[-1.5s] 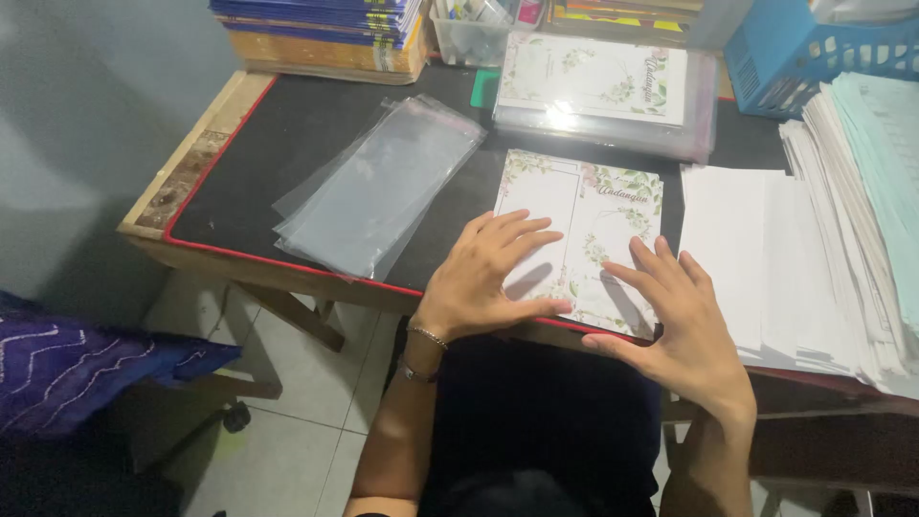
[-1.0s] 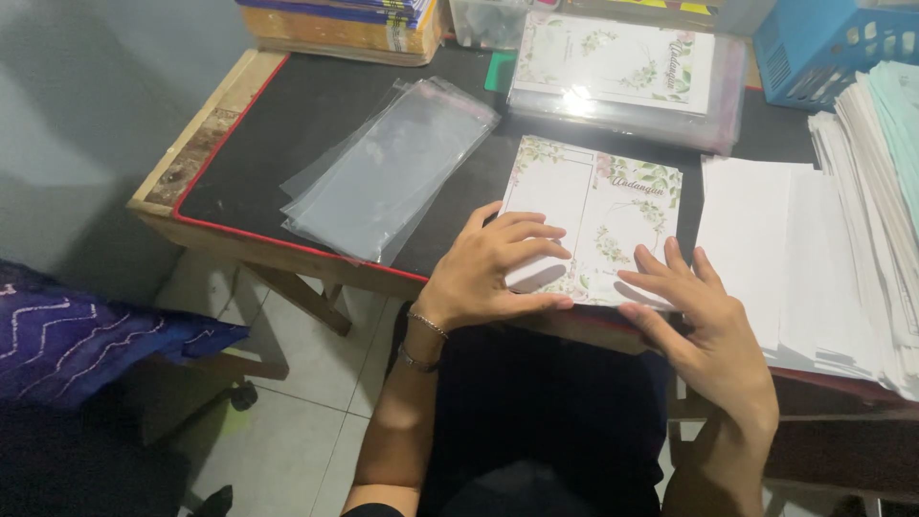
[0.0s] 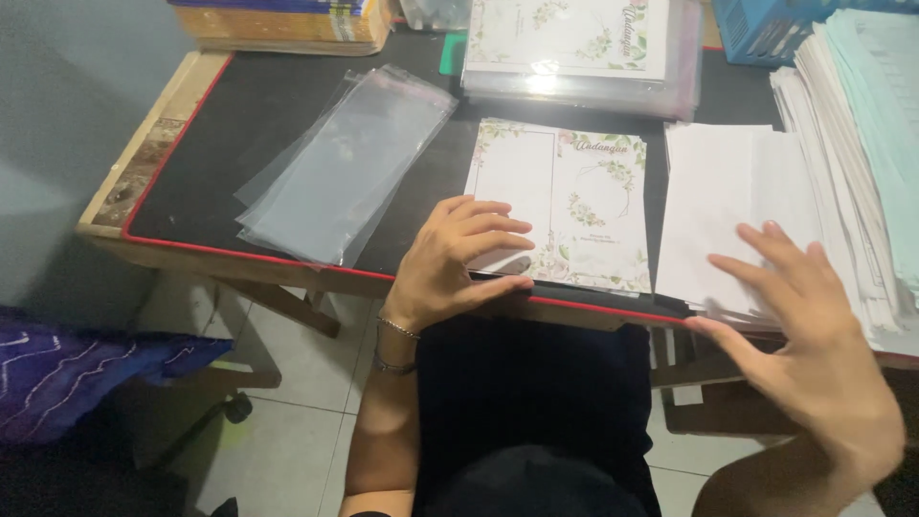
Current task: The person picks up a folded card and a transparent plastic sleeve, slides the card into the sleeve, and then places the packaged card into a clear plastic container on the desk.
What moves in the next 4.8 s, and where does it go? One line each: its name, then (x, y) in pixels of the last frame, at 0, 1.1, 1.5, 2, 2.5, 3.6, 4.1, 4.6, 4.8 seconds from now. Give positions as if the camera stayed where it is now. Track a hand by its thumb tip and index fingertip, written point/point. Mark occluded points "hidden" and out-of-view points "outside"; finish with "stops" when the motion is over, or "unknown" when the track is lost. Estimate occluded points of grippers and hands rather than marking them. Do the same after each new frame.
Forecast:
floral invitation card: (557, 205) (557, 205) (557, 205) (557, 205) (557, 205) (552, 241) (573, 200) (574, 216) (570, 217)
stack of white envelopes: (735, 215) (745, 217) (747, 218) (751, 217) (747, 217) (759, 235) stops
left hand: (533, 283)/(526, 254) (534, 275)/(534, 241) (533, 275)/(533, 242) (534, 275)/(534, 243) (534, 256)/(528, 239) (500, 212)/(484, 201) (448, 187)/(458, 187) (507, 229)/(510, 184) (503, 225)/(518, 177)
right hand: (700, 330)/(711, 263) (685, 295)/(698, 267) (695, 286)/(699, 253) (715, 264)/(751, 219) (718, 264)/(777, 221) (584, 321)/(573, 272) (661, 233)/(606, 212) (605, 264)/(627, 241) (618, 261)/(604, 263)

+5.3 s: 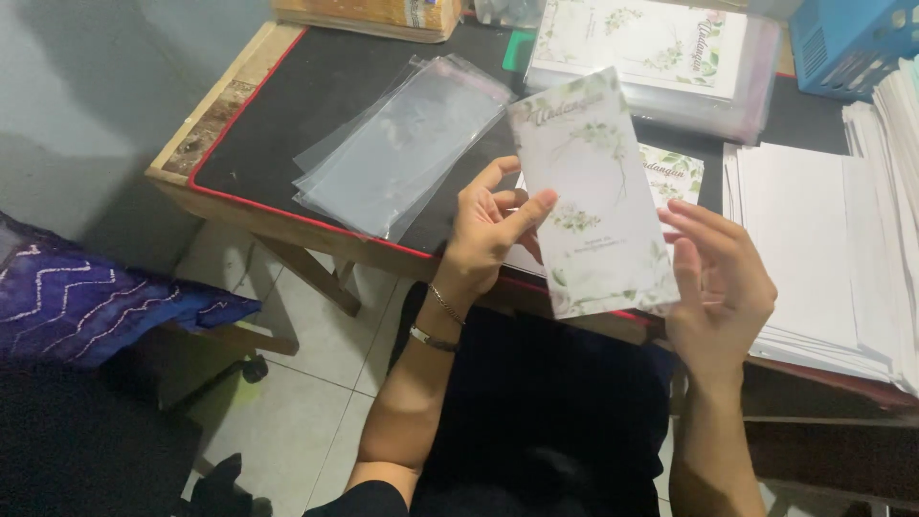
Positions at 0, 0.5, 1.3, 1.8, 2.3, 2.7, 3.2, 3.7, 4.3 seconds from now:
floral invitation card: (592, 194) (628, 270) (645, 253) (644, 252) (645, 253) (665, 225) (698, 214) (779, 192) (740, 204)
clear plastic sleeve: (408, 146) (408, 146) (415, 149) (425, 149) (417, 151) (463, 108) (472, 140) (482, 353) (529, 305)
left hand: (552, 197)/(531, 169) (541, 185)/(536, 194) (490, 174)/(471, 130) (490, 162)/(472, 140) (455, 116)/(464, 110) (432, 141)/(481, 90) (400, 148)/(377, 55) (535, 214)/(548, 169) (546, 239)/(552, 170)
right hand: (684, 238)/(669, 220) (664, 247)/(661, 252) (690, 236)/(708, 188) (686, 237)/(693, 206) (684, 238)/(698, 202) (716, 222)/(729, 199) (690, 239)/(752, 197) (768, 227)/(757, 275) (722, 227)/(765, 197)

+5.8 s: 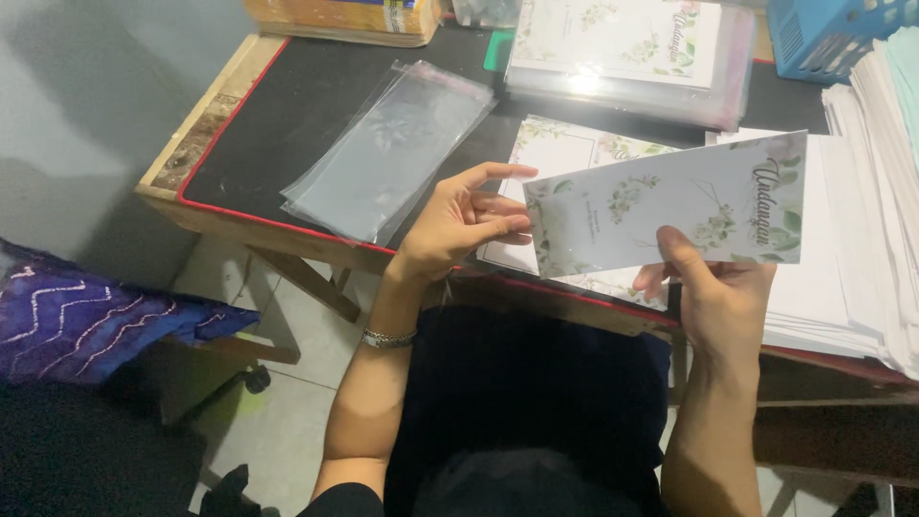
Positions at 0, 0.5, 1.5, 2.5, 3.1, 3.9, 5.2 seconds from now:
floral invitation card: (665, 204) (626, 233) (553, 239) (602, 182) (635, 162) (620, 180) (677, 66)
clear plastic sleeve: (510, 302) (510, 302) (522, 296) (600, 214) (632, 169) (623, 181) (687, 67)
left hand: (526, 224)/(534, 176) (535, 244)/(549, 192) (546, 207)/(548, 160) (587, 156)/(584, 129) (649, 94)/(615, 85) (633, 136)/(635, 104) (602, 128)/(600, 100)
right hand: (660, 231)/(678, 239) (626, 255)/(640, 264) (633, 213)/(639, 171) (647, 95)/(637, 77) (701, 61)/(692, 46) (659, 102)/(658, 89) (773, 6)/outside

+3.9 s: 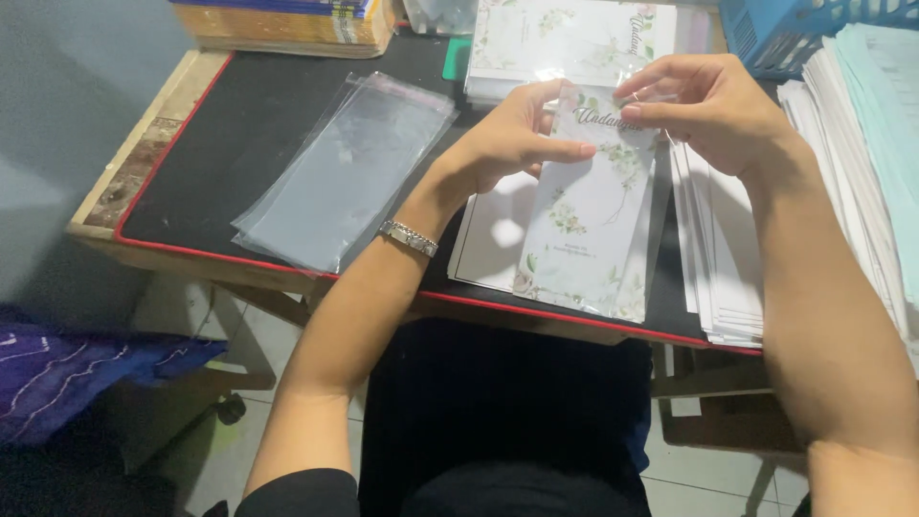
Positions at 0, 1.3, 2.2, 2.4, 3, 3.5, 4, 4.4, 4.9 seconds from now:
floral invitation card: (589, 198) (710, 71) (608, 37) (617, 34) (569, 26) stops
clear plastic sleeve: (592, 198) (677, 76) (608, 41) (614, 39) (587, 34) stops
floral invitation card: (510, 230) (510, 230) (510, 230) (510, 230) (510, 230) (510, 230) (550, 216) (565, 224) (566, 201)
clear plastic sleeve: (349, 172) (349, 172) (349, 172) (349, 172) (349, 172) (335, 173) (337, 171) (347, 147) (345, 134)
left hand: (598, 153)/(598, 118) (566, 145)/(562, 115) (494, 61)/(489, 26) (509, 65)/(519, 44) (496, 49)/(498, 21) (419, 130)/(372, 109) (369, 111)/(365, 89) (355, 87)/(366, 62) (357, 76)/(370, 44)
right hand: (621, 116)/(620, 102) (727, 13)/outside (632, 86)/(650, 52) (634, 83)/(650, 35) (613, 105)/(618, 67) (564, 208)/(550, 169) (565, 228)/(544, 145) (578, 224)/(558, 133) (587, 136)/(603, 135)

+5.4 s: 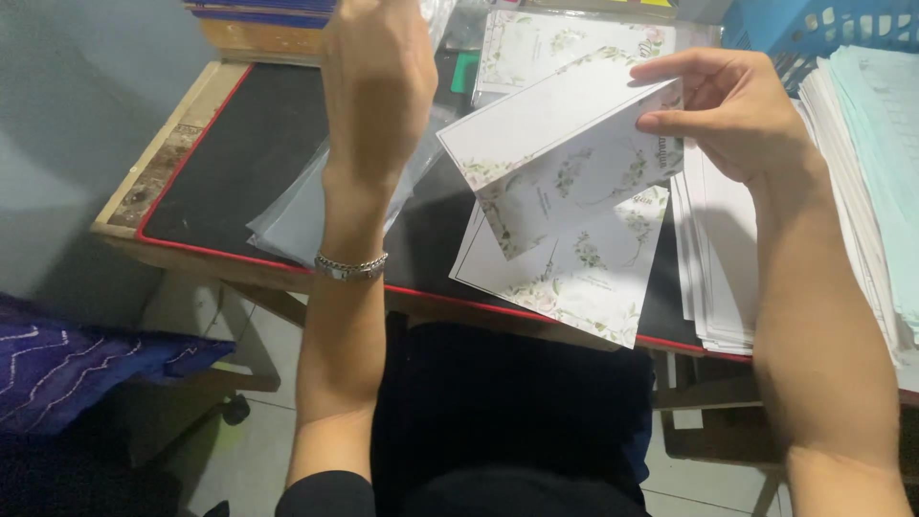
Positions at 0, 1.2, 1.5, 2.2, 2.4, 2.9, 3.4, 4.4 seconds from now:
floral invitation card: (567, 148) (669, 99) (673, 82) (688, 67) (703, 59) (771, 30) (758, 31) (613, 151)
clear plastic sleeve: (402, 122) (605, 197) (611, 204) (567, 203) (582, 205) (594, 210) (597, 209) (564, 192)
left hand: (384, 22)/(395, 46) (667, 79)/(660, 85) (632, 57)/(651, 72) (593, 101)/(604, 87) (601, 110)/(590, 50) (606, 118)/(608, 79) (606, 106)/(604, 96) (570, 74)/(585, 45)
right hand: (642, 129)/(636, 79) (703, 39)/(695, 16) (709, 39)/(704, 9) (729, 45)/(743, 34) (758, 39)/(801, 78) (818, 18)/(845, 32) (822, 4)/outside (612, 120)/(585, 124)

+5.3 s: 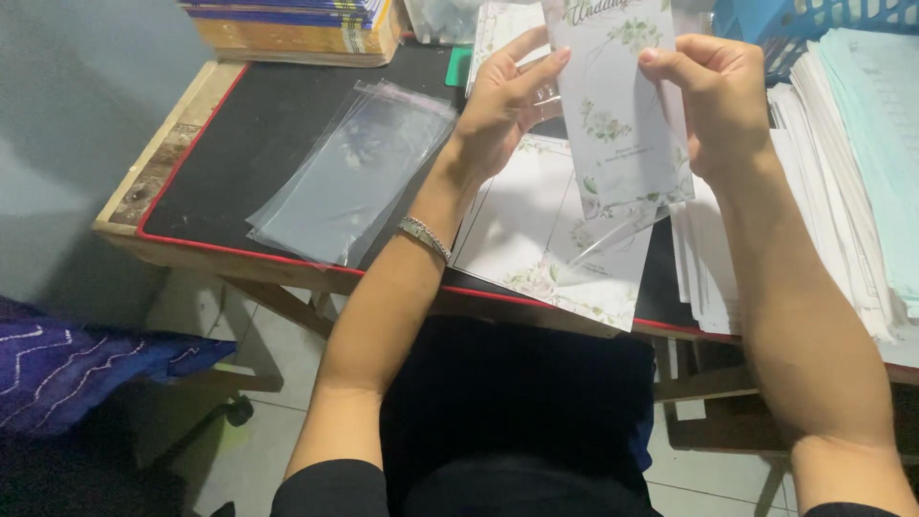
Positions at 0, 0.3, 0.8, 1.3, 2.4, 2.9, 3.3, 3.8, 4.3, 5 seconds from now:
floral invitation card: (620, 98) (681, 66) (690, 29) (698, 31) (661, 72) (629, 106) (582, 153) (599, 114) (578, 157) (577, 155)
clear plastic sleeve: (596, 165) (553, 180) (554, 196) (555, 194) (563, 189) (566, 185) (573, 169) (588, 138) (578, 160) (579, 155)
left hand: (570, 52)/(581, 25) (565, 56)/(578, 29) (599, 117)/(612, 101) (603, 117)/(614, 89) (586, 99)/(592, 73) (590, 106)/(595, 94) (589, 98)/(602, 88) (591, 147)/(606, 106) (589, 140)/(603, 98) (590, 129)/(600, 80)
right hand: (642, 54)/(661, 83) (738, 0)/(747, 16) outside outside/(818, 5) (679, 69)/(697, 77) (715, 19)/(738, 4) (651, 72)/(655, 54) (683, 45)/(690, 29) (651, 78)/(652, 61) (728, 13)/outside

